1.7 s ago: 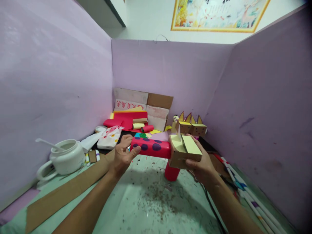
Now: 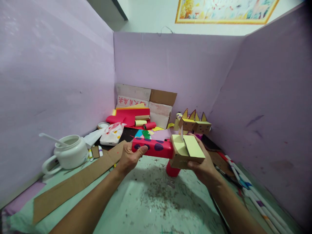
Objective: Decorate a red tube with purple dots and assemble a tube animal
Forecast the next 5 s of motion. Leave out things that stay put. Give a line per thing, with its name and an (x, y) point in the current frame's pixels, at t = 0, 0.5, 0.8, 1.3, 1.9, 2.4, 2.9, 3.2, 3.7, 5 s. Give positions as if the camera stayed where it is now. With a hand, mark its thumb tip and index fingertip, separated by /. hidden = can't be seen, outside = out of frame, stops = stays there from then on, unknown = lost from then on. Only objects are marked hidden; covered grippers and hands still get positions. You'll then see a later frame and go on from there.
cardboard-headed tube animal with purple-dotted red body: (172, 151) (176, 146) (172, 149) (172, 147) (174, 144) (168, 145) (161, 144) (170, 142) (169, 144) (165, 143)
left hand: (149, 146)/(147, 152) (142, 143)/(135, 124) (151, 152)/(144, 134) (150, 149)/(142, 128) (153, 146)/(148, 141) (162, 167)/(159, 160) (170, 157)/(164, 151) (171, 152)/(165, 148) (166, 145)/(158, 138) (166, 160)/(161, 137)
right hand: (189, 162)/(188, 135) (192, 159)/(194, 132) (189, 161)/(187, 135) (188, 159)/(188, 134) (189, 154)/(193, 132) (177, 156)/(185, 131) (206, 143)/(189, 128) (191, 151)/(182, 136) (181, 155)/(183, 151) (160, 174)/(162, 150)

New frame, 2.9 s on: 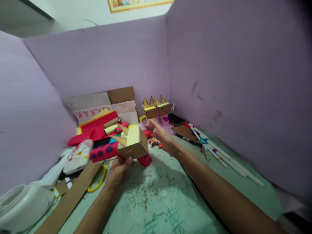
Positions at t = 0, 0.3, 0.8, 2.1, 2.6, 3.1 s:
cardboard-headed tube animal with purple-dotted red body: (124, 147) (128, 142) (131, 143) (126, 145) (139, 129) (160, 112)
left hand: (134, 155)/(132, 151) (133, 151)/(131, 148) (126, 146)/(122, 141) (124, 163)/(119, 141) (116, 154)/(120, 150) (151, 134)/(148, 130)
right hand: (152, 130)/(147, 119) (145, 142)/(139, 130) (144, 148)/(146, 143) (130, 176)/(129, 151) (141, 153)/(142, 144) (156, 133)/(160, 121)

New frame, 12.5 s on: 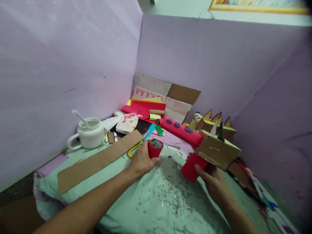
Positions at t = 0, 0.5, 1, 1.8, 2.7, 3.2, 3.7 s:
cardboard-headed tube animal with purple-dotted red body: (201, 144) (199, 145) (199, 145) (190, 150) (198, 152) hidden hidden
short red tube: (155, 149) (155, 154) (154, 154) (160, 154) (155, 151) (156, 149) (157, 155)
left hand: (161, 159)/(153, 143) (149, 163)/(156, 144) (153, 165)/(158, 151) (164, 162)/(163, 148) (159, 163)/(159, 147) (160, 162)/(158, 146) (164, 166)/(162, 147)
right hand: (194, 162)/(193, 153) (195, 164)/(192, 152) (195, 165)/(192, 153) (191, 172)/(188, 162) (194, 178)/(193, 168) unknown

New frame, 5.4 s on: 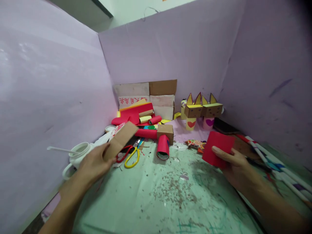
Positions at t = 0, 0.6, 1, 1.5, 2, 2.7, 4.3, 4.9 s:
short red tube: (218, 150) (202, 162) (199, 166) (197, 167) (198, 160) (195, 164) (193, 162) (194, 160)
long brown cardboard strip: (118, 140) (118, 125) stops
scissors with red and yellow handles: (133, 153) (134, 152) (126, 147) (114, 140) (169, 160) (172, 166) (173, 168) (168, 166)
left hand: (115, 154)/(111, 142) (130, 160)/(132, 150) unknown
right hand: (210, 147)/(210, 143) (197, 165)/(191, 155) (193, 178)/(188, 161) (193, 178)/(188, 162) (194, 173)/(188, 158) (188, 177)/(185, 161) (187, 170)/(183, 157) (186, 167)/(185, 155)

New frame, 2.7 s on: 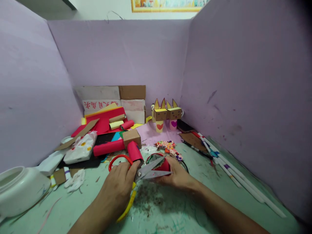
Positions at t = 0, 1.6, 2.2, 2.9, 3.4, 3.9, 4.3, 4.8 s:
short red tube: (160, 166) (159, 165) (160, 162) (153, 167) (155, 169) (163, 158) (161, 162) (160, 162)
scissors with red and yellow handles: (138, 174) (140, 176) (135, 175) (143, 166) (139, 168) (139, 172) stops
left hand: (129, 175)/(140, 162) (128, 180)/(141, 164) (130, 183)/(141, 170) (153, 171)/(146, 157) (153, 173)/(145, 160) unknown
right hand: (154, 182)/(151, 166) (154, 174)/(150, 162) (154, 171)/(153, 159) (151, 184)/(149, 152) (150, 189)/(145, 167) (161, 172)/(160, 162) (159, 178)/(154, 164) (158, 177)/(154, 163)

